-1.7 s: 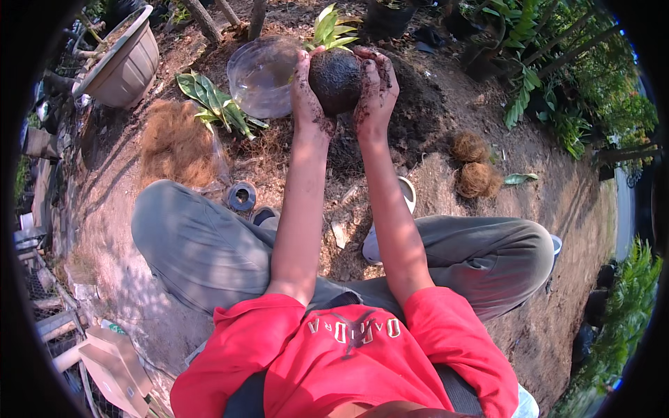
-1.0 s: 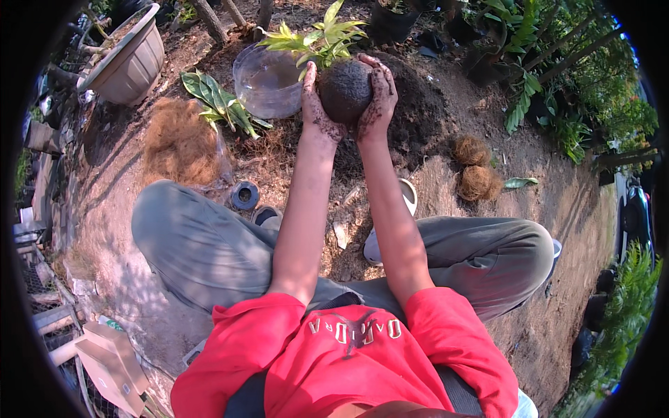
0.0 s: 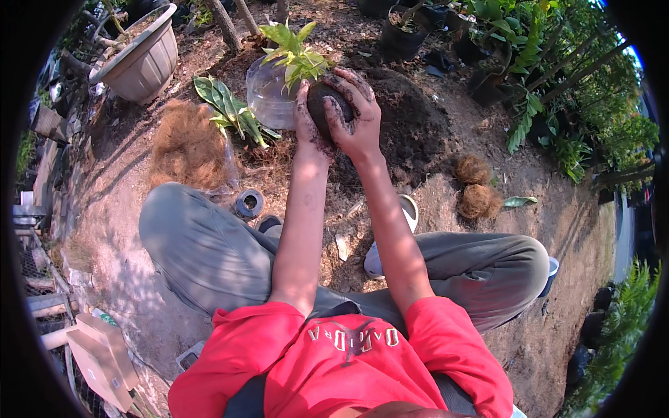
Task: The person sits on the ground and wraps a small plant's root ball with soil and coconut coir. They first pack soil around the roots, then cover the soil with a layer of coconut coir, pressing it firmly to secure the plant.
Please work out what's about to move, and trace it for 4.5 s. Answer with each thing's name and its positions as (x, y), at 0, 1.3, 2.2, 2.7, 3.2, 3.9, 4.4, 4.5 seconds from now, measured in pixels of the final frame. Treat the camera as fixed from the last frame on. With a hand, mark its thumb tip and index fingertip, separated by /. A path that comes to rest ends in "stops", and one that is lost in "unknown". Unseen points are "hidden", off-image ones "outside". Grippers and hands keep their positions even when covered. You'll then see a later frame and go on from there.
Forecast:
small plant with soil root ball: (325, 101) (332, 97) (337, 107) (349, 109) (326, 97) (361, 104) (327, 114) (323, 114)
left hand: (298, 86)/(325, 76) (304, 83)/(327, 73) (312, 84)/(334, 79) (314, 77)/(332, 81) (295, 89)/(318, 75) (307, 73)/(333, 69) (300, 101)/(325, 90) (297, 104)/(323, 92)
right hand: (328, 103)/(334, 82) (329, 102)/(333, 83) (337, 112)/(342, 89) (378, 102)/(365, 86) (337, 94)/(342, 70) (393, 96)/(369, 79) (336, 105)/(336, 93) (375, 98)/(366, 97)

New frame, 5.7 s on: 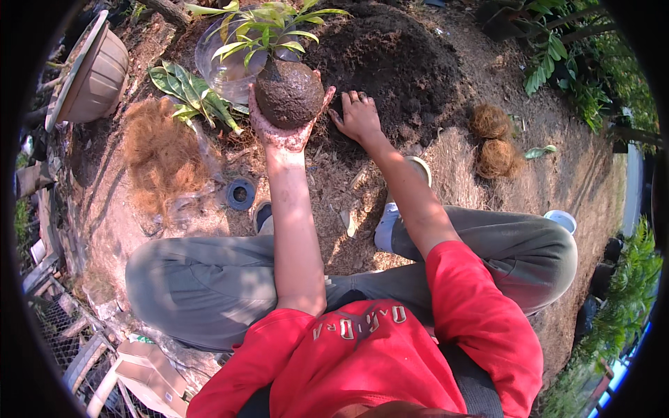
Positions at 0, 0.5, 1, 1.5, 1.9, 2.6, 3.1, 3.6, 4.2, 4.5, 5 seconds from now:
handful of dark soil: hidden hidden hidden hidden hidden (368, 88) (369, 87) (374, 76) (373, 77) (368, 85) (375, 76)
right hand: (333, 111)/(347, 92) (341, 118)/(345, 103) (344, 76)/(354, 64) (329, 111)/(342, 100) (329, 115)/(342, 108) (371, 61)/(371, 64) (378, 59)/(364, 68) (389, 60)/(374, 61) (379, 54)/(376, 63) (374, 56)/(368, 68) (379, 61)/(375, 58)

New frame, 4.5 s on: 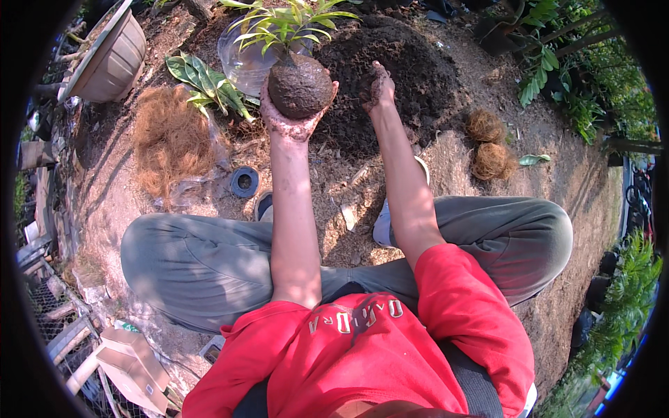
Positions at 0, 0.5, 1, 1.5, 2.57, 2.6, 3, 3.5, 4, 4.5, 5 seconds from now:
small plant with soil root ball: (299, 84) (303, 84) (305, 83) (308, 83) (313, 82) (311, 82) (306, 84) (305, 79) (318, 73) (382, 69) (342, 63)
handful of dark soil: (371, 86) (378, 77) (380, 85) (381, 79) (378, 67) (378, 66) hidden hidden hidden hidden hidden
left hand: (268, 76)/(295, 60) (272, 76)/(298, 61) (272, 75)/(300, 60) (278, 76)/(303, 60) (282, 74)/(305, 59) (282, 74)/(305, 59) (288, 75)/(310, 60) (280, 62)/(301, 48) (287, 60)/(311, 49) (345, 34)/(349, 39) (309, 46)/(343, 37)
right hand: (378, 60)/(372, 70) (382, 64)/(379, 62) (388, 58)/(381, 59) (389, 55)/(381, 57) (373, 39)/(367, 50) (369, 36)/(364, 48) (300, 82)/(307, 65) (307, 80)/(323, 55) (319, 66)/(329, 51) (416, 59)/(401, 46) (344, 68)/(363, 37)

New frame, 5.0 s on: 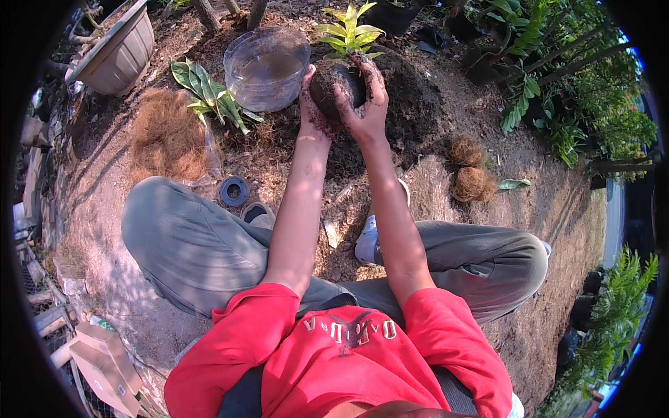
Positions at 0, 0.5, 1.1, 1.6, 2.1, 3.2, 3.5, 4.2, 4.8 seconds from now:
small plant with soil root ball: (336, 84) (356, 81) (338, 85) (372, 80) (344, 79) (363, 80) (329, 85) (320, 76) (345, 75)
left hand: (308, 66)/(339, 60) (339, 57)/(342, 53) (308, 71)/(330, 64) (316, 56)/(343, 65) (314, 56)/(342, 54) (309, 52)/(342, 52) (300, 72)/(331, 62) (296, 65)/(323, 51) (310, 47)/(344, 47)
right hand: (338, 88)/(357, 61) (378, 73)/(373, 61) (353, 79)/(361, 64) (406, 77)/(382, 60) (344, 82)/(359, 64) (395, 74)/(384, 58) (329, 86)/(337, 70) (317, 85)/(331, 54) (373, 70)/(374, 49)

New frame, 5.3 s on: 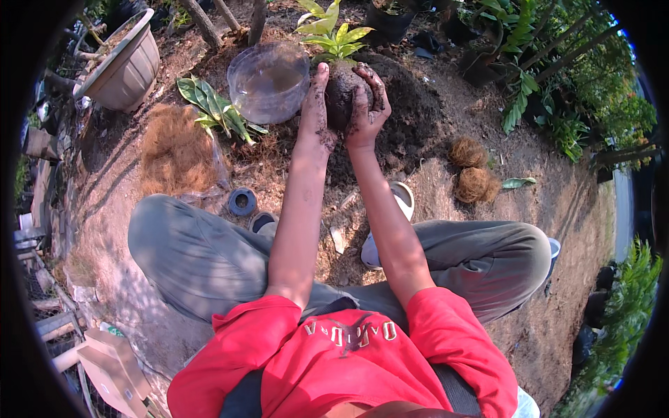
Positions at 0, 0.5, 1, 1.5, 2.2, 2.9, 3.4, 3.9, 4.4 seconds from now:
small plant with soil root ball: (341, 92) (310, 91) (328, 91) (343, 77) (341, 83) (340, 84) (327, 85) (353, 75) (336, 90)
left hand: (314, 68)/(333, 66) (280, 80)/(308, 65) (304, 67)/(329, 63) (305, 56)/(340, 49) (301, 56)/(336, 49) (295, 61)/(335, 53) (298, 60)/(318, 58) (282, 52)/(313, 55) (303, 65)/(326, 65)
right hand: (360, 88)/(362, 72) (311, 103)/(320, 73) (322, 105)/(335, 78) (374, 72)/(374, 53) (375, 70)/(364, 51) (377, 69)/(362, 54) (330, 87)/(334, 66) (385, 72)/(376, 51) (356, 85)/(354, 69)

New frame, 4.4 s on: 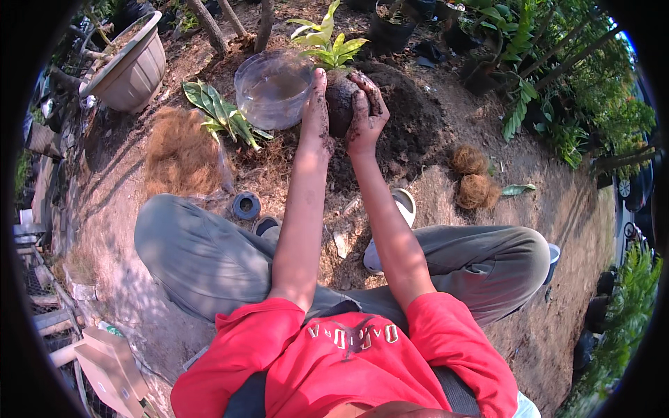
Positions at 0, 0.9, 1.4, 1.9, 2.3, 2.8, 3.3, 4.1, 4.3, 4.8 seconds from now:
small plant with soil root ball: (340, 97) (325, 95) (358, 86) (343, 94) (334, 88) (358, 95) (328, 97) (345, 90) (360, 85) (333, 97)
left hand: (308, 72)/(329, 73) (294, 75)/(325, 68) (307, 64)/(335, 61) (324, 70)/(346, 71) (298, 65)/(336, 58) (329, 69)/(341, 74) (303, 79)/(328, 71) (319, 67)/(336, 68) (302, 62)/(335, 62) (308, 71)/(327, 65)
right hand: (359, 93)/(357, 77) (324, 105)/(333, 77) (398, 89)/(386, 66) (352, 100)/(356, 80) (354, 85)/(360, 67) (388, 83)/(381, 69) (325, 105)/(331, 84) (351, 86)/(356, 76) (400, 79)/(381, 59) (335, 93)/(340, 78)

